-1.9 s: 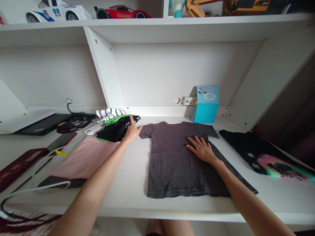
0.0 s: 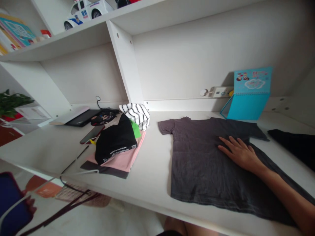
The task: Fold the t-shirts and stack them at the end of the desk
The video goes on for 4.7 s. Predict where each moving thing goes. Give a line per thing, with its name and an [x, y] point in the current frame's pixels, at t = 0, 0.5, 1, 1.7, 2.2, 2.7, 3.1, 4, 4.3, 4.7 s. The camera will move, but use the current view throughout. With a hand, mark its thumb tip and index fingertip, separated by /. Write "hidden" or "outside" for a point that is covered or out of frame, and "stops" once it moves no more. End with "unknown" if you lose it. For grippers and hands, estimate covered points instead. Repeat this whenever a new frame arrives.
smartphone in a magenta case: hidden hidden [173, 230] [167, 220] [165, 217] [162, 214] [163, 204] [162, 209] stops

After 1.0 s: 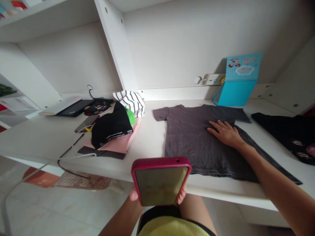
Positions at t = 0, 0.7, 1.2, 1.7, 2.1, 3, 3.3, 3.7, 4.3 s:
smartphone in a magenta case: [161, 182] [158, 178] [155, 176] [153, 173] [154, 168] stops
left hand: [127, 204]/[184, 195] [132, 190]/[178, 188] unknown
right hand: [209, 129]/[210, 122] [194, 140]/[189, 126] [183, 191]/[165, 164] [167, 193]/[170, 160] [168, 191]/[170, 157] [154, 197]/[168, 157] [161, 193]/[169, 157] [167, 195]/[171, 158] [168, 196]/[170, 157]

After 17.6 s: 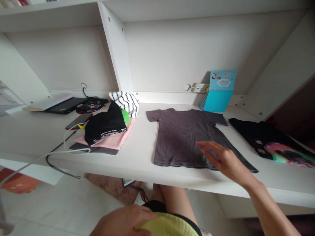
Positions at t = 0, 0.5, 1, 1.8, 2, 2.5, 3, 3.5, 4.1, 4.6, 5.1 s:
dark gray t-shirt: [190, 138] [190, 138] [190, 138] [187, 138] [187, 139] [197, 138] [199, 138] [193, 144] [189, 145] [185, 145] [185, 144]
left hand: outside/[160, 221] [178, 140]/[179, 129] [170, 144]/[172, 133] [155, 115]/[152, 113] [149, 114]/[146, 113] [170, 98]/[169, 100] [177, 114]/[174, 110] [171, 120]/[172, 115] [171, 122]/[173, 115] [169, 122]/[168, 109] [167, 117]/[170, 115]
right hand: [203, 152]/[197, 145] [202, 144]/[199, 135] [202, 147]/[199, 135] [146, 172]/[149, 161] [155, 168]/[153, 165] [195, 153]/[190, 153] [181, 162]/[177, 148] [202, 124]/[202, 121] unknown

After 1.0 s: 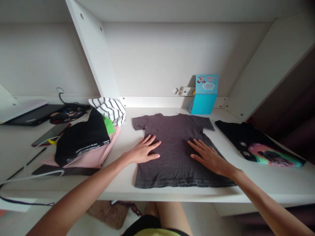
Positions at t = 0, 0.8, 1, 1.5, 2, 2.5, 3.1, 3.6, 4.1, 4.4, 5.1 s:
dark gray t-shirt: [176, 149] [177, 149] [176, 150] [187, 149] [189, 147] [183, 153] [179, 155] [175, 156] [175, 155] stops
left hand: [159, 156]/[161, 143] [143, 122]/[140, 119] [137, 122]/[134, 121] [158, 104]/[157, 106] [166, 121]/[163, 116] [160, 127]/[161, 121] [160, 129]/[162, 121] [158, 129]/[157, 116] [156, 124]/[160, 122] [157, 124]/[159, 123] [158, 127]/[155, 121]
right hand: [193, 155]/[189, 142] [131, 197]/[136, 182] [142, 191]/[140, 187] [186, 168]/[180, 168] [171, 179]/[167, 162] [191, 132]/[191, 128] unknown

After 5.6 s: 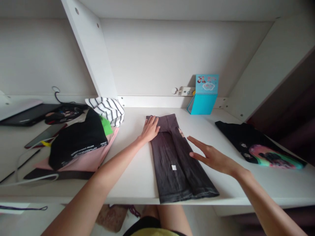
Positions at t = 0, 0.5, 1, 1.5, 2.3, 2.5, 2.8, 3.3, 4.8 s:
dark gray t-shirt: [172, 156] [171, 158] [175, 147] [169, 141] [172, 126] [174, 117] [170, 154] [170, 152] [202, 149]
left hand: [160, 127]/[158, 118] [164, 216]/[178, 187] [160, 138]/[161, 140] [151, 128]/[151, 128] [154, 114]/[156, 105] [148, 120]/[155, 113] [150, 146]/[157, 138] [163, 141]/[164, 136] [181, 149]/[194, 147]
right hand: [190, 154]/[186, 137] [208, 199]/[198, 179] [196, 135]/[196, 137] [176, 126]/[177, 124] [186, 111]/[185, 106] [195, 132]/[189, 120] [189, 142]/[180, 139] [182, 160]/[184, 156] [221, 142]/[219, 141]

